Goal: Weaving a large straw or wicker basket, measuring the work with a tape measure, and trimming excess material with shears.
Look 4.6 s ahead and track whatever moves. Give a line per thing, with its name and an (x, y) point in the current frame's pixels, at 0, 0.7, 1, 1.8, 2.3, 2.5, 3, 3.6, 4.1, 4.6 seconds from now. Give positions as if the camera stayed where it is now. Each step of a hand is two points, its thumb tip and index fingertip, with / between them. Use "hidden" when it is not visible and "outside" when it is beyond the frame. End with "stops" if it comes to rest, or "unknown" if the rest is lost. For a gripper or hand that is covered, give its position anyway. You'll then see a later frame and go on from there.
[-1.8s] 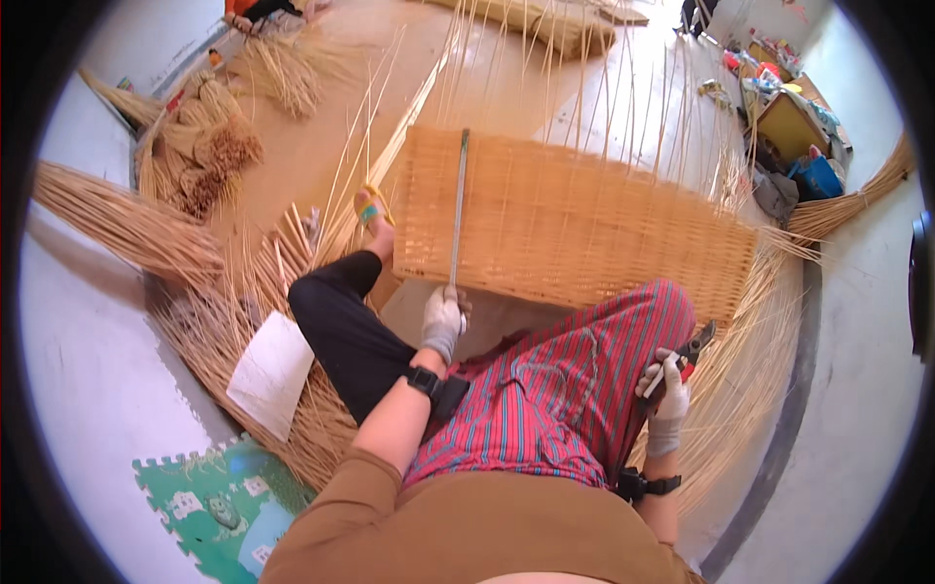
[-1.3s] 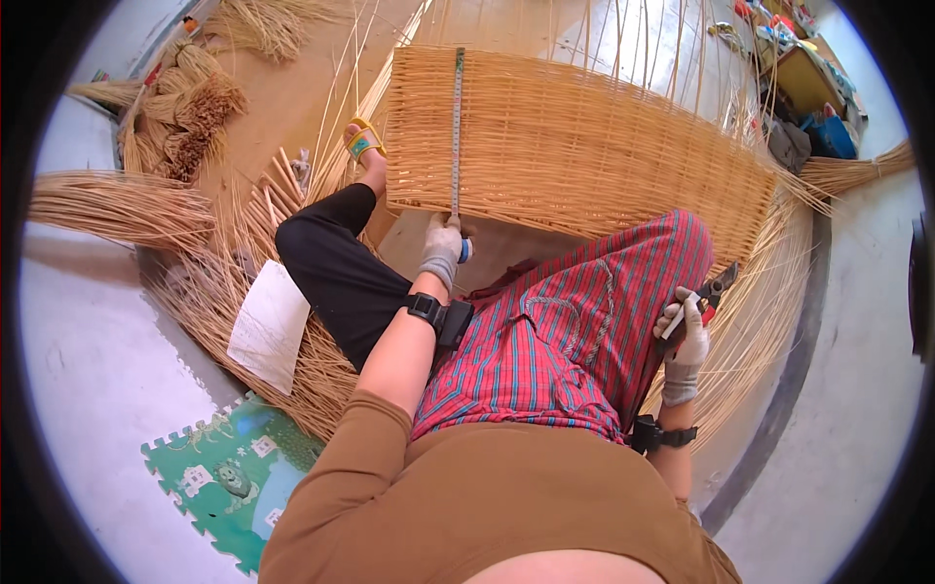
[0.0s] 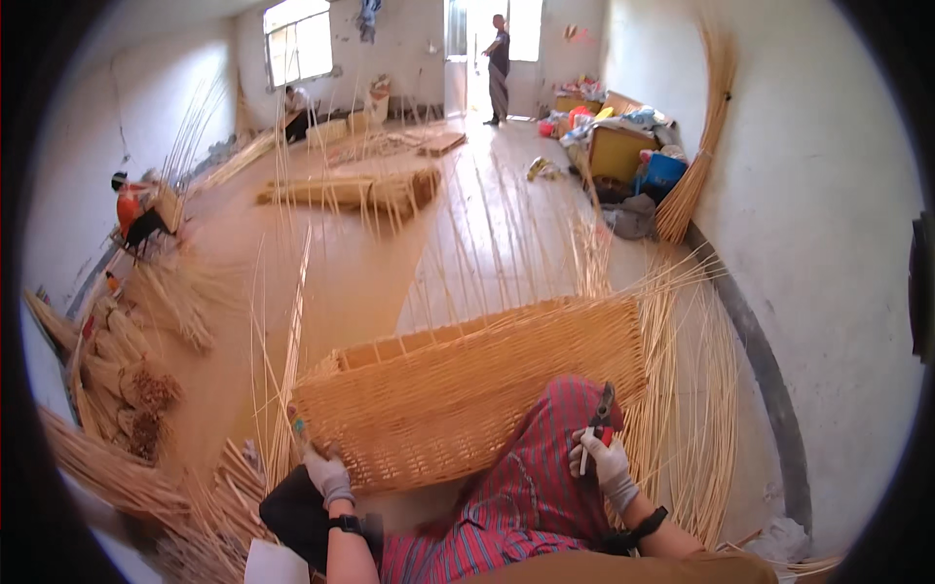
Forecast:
large rectangular wicker basket: (470, 391) (475, 398) (474, 400) (412, 408) (372, 412) (406, 409) (415, 397) (433, 400) (442, 395) (459, 394)
blue tape measure: (305, 442) (355, 488) (357, 491) (320, 449) (307, 444) (329, 449) (317, 447) hidden hidden hidden
red-handled pruning shears: (602, 420) (607, 418) (609, 421) (320, 375) (326, 372) (360, 372) (475, 402) (456, 435) (442, 439) (441, 431)
short wicker offcut: hidden hidden hidden (302, 398) (278, 386) hidden hidden hidden hidden hidden
left hand: (332, 449)/(307, 438) (344, 458)/(325, 452) (345, 460)/(325, 454) (292, 415)/(291, 404) (268, 420)/(271, 409) (298, 411)/(280, 406) (320, 408)/(308, 391) (323, 408)/(306, 393) (321, 414)/(307, 405) (326, 401)/(312, 393)
right hand: (588, 435)/(579, 438) (592, 435)/(582, 437) (595, 436)/(585, 439) (330, 359)/(322, 354) (333, 363)/(336, 358) (374, 385)/(374, 356) (478, 421)/(481, 406) (452, 455)/(461, 439) (439, 459)/(446, 442) (435, 452)/(448, 436)

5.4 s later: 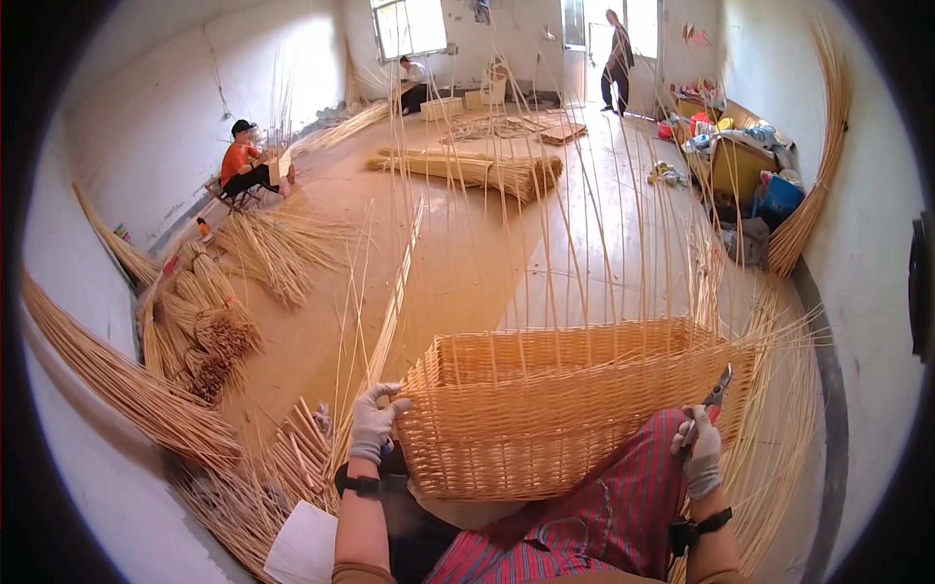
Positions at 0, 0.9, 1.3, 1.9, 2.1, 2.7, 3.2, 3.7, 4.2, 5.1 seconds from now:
large rectangular wicker basket: (562, 404) (563, 407) (557, 406) (562, 404) (566, 403) (541, 404) (534, 391) (532, 382) (533, 395) (542, 395)
red-handled pruning shears: (714, 401) (713, 402) (718, 403) (742, 402) (748, 399) (736, 396) (724, 393) (703, 384) (708, 383) (555, 504)
left hand: (410, 404)/(400, 392) (410, 398)/(399, 389) (416, 396)/(404, 387) (398, 388)/(390, 377) (417, 390)/(403, 380) (414, 393)/(403, 385) (382, 374)/(374, 367) (491, 438)/(483, 425) (488, 449)/(481, 445) (564, 503)/(566, 476)
right hand: (702, 405)/(688, 412) (699, 405)/(687, 413) (705, 406)/(694, 410) (724, 397)/(719, 403) (736, 392)/(733, 400) (739, 374)/(737, 382) (724, 376)/(723, 373) (688, 396)/(685, 398) (696, 392)/(693, 393) (539, 529)/(542, 532)

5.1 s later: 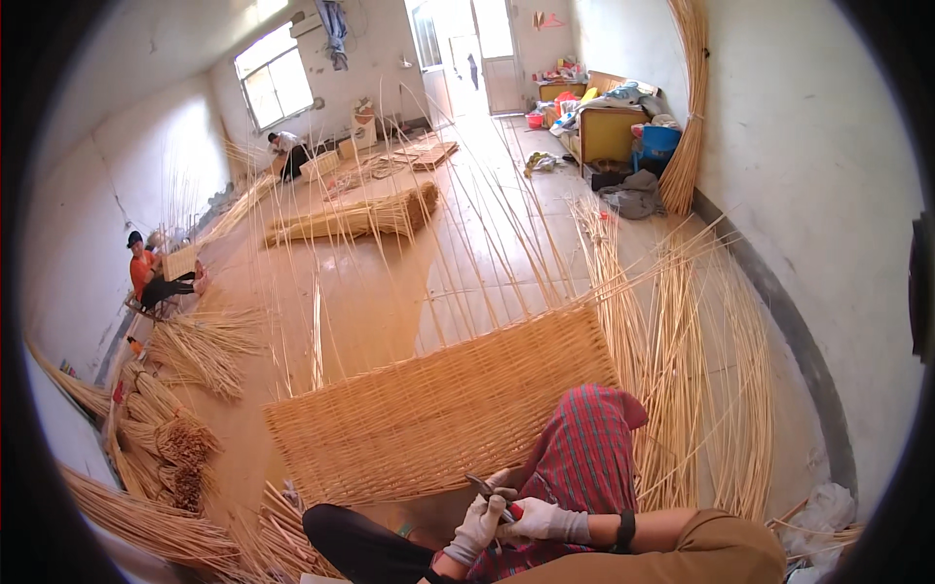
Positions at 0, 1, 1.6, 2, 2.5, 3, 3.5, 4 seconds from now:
blue tape measure: hidden hidden hidden hidden (509, 502) (447, 489) (439, 489) (392, 390)
red-handled pruning shears: (498, 502) (503, 497) (527, 469) (533, 462) (565, 409) (615, 333) (610, 345) (621, 345)
left hand: (498, 499)/(501, 475) (508, 492)/(505, 478) (519, 502)/(510, 470) (517, 497)/(512, 468) (514, 491)/(524, 492) (428, 463)/(439, 469) (418, 462)/(429, 465) (380, 361)/(380, 364)
right hand: (491, 529)/(499, 531) (492, 530)/(498, 528) (503, 492)/(503, 491) (509, 486)/(508, 486) (535, 435)/(531, 435) (593, 345)/(585, 356) (589, 363)/(600, 357) (603, 363)/(611, 355)

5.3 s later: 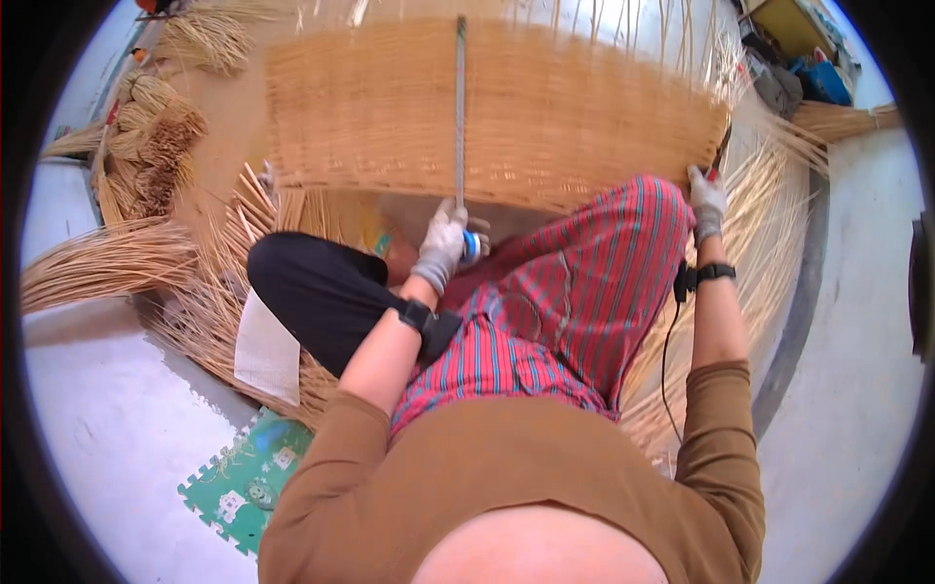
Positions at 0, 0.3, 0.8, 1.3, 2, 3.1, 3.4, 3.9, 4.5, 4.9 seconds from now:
large rectangular wicker basket: (489, 114) (487, 121) (483, 115) (485, 121) (479, 109) (480, 149) stops
blue tape measure: (470, 247) (431, 253) (440, 248) (417, 245) (418, 245) hidden hidden hidden hidden hidden
red-handled pruning shears: (717, 161) (713, 176) (719, 170) (716, 181) (723, 175) (516, 141) (428, 100) (443, 42) (463, 40) (488, 45)
left hand: (462, 206)/(466, 206) (418, 208)/(430, 218) (434, 208)/(438, 209) (399, 202)/(413, 213) (406, 205)/(408, 203) (409, 67)/(403, 64) (361, 94)/(355, 87) (372, 87)/(369, 84) (408, 84)/(401, 84) (434, 78)/(428, 78)
right hand: (689, 165)/(701, 170) (687, 175)/(698, 177) (694, 170)/(705, 175) (694, 178)/(706, 181) (700, 174)/(708, 178) (512, 178)/(547, 131) (437, 133)/(461, 82) (473, 35)/(458, 13) (505, 22)/(478, 5) (518, 29)/(495, 14)

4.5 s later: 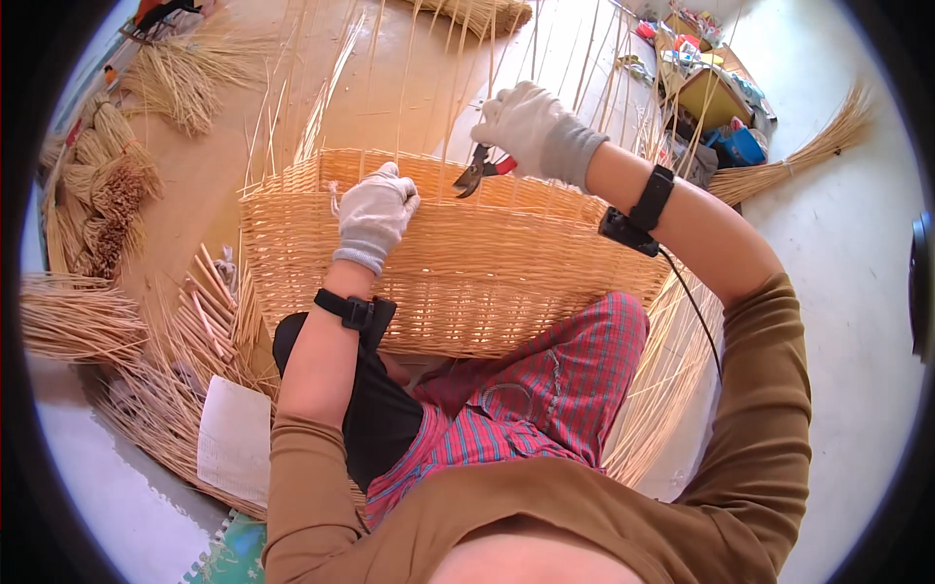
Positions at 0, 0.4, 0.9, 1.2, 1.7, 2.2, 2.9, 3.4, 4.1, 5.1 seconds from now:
large rectangular wicker basket: (438, 251) (438, 251) (438, 251) (438, 251) (438, 251) (438, 251) (438, 251) (451, 252) (443, 244) (443, 218)
blue tape measure: hidden hidden hidden hidden hidden hidden hidden (529, 330) (505, 359) (492, 349)
red-handled pruning shears: (481, 168) (500, 175) (525, 183) (542, 186) (537, 187) (575, 181) (639, 203) (661, 256) (633, 271) (630, 253)
left hand: (415, 199)/(407, 197) (446, 200)/(439, 197) (468, 204)/(456, 201) (487, 207)/(476, 205) (489, 204)/(476, 202) (518, 215)/(507, 209) (561, 258)/(560, 210) (541, 319)/(538, 316) (500, 319)/(507, 333) (487, 315)/(492, 320)
right hand: (520, 157)/(499, 136) (528, 164)/(509, 146) (557, 172)/(538, 156) (576, 176)/(557, 158) (573, 175)/(558, 158) (608, 180)/(594, 159) (613, 231)/(606, 231) (626, 266)/(629, 264) (612, 277)/(629, 283) (606, 261)/(629, 265)

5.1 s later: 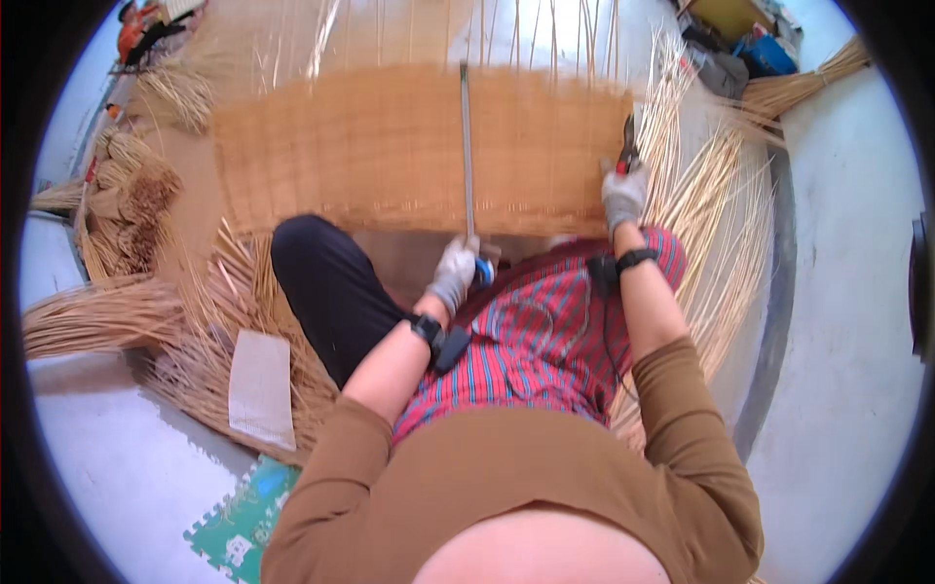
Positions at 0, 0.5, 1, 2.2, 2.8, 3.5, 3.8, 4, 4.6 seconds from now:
large rectangular wicker basket: (431, 150) (422, 155) (427, 155) (425, 184) stops
blue tape measure: (482, 270) (441, 275) (450, 275) (372, 143) hidden hidden hidden hidden hidden
red-handled pruning shears: (627, 153) (622, 155) (632, 157) (429, 183) (599, 213) (509, 97) (540, 93) (543, 97) (634, 87)
left hand: (471, 234)/(480, 240) (438, 234)/(446, 243) (443, 239)/(449, 243) (369, 98)/(379, 107) (415, 102)/(415, 92) (453, 122)/(443, 120) (491, 129)/(480, 127) (494, 123)/(482, 123) (545, 154)/(545, 122)
right hand: (600, 164)/(629, 167) (600, 161)/(626, 166) (604, 165)/(630, 170) (468, 167)/(461, 146) (580, 226)/(605, 209) (541, 82)/(525, 64) (575, 86)/(557, 62) (578, 82)/(559, 65) (612, 109)/(626, 115)

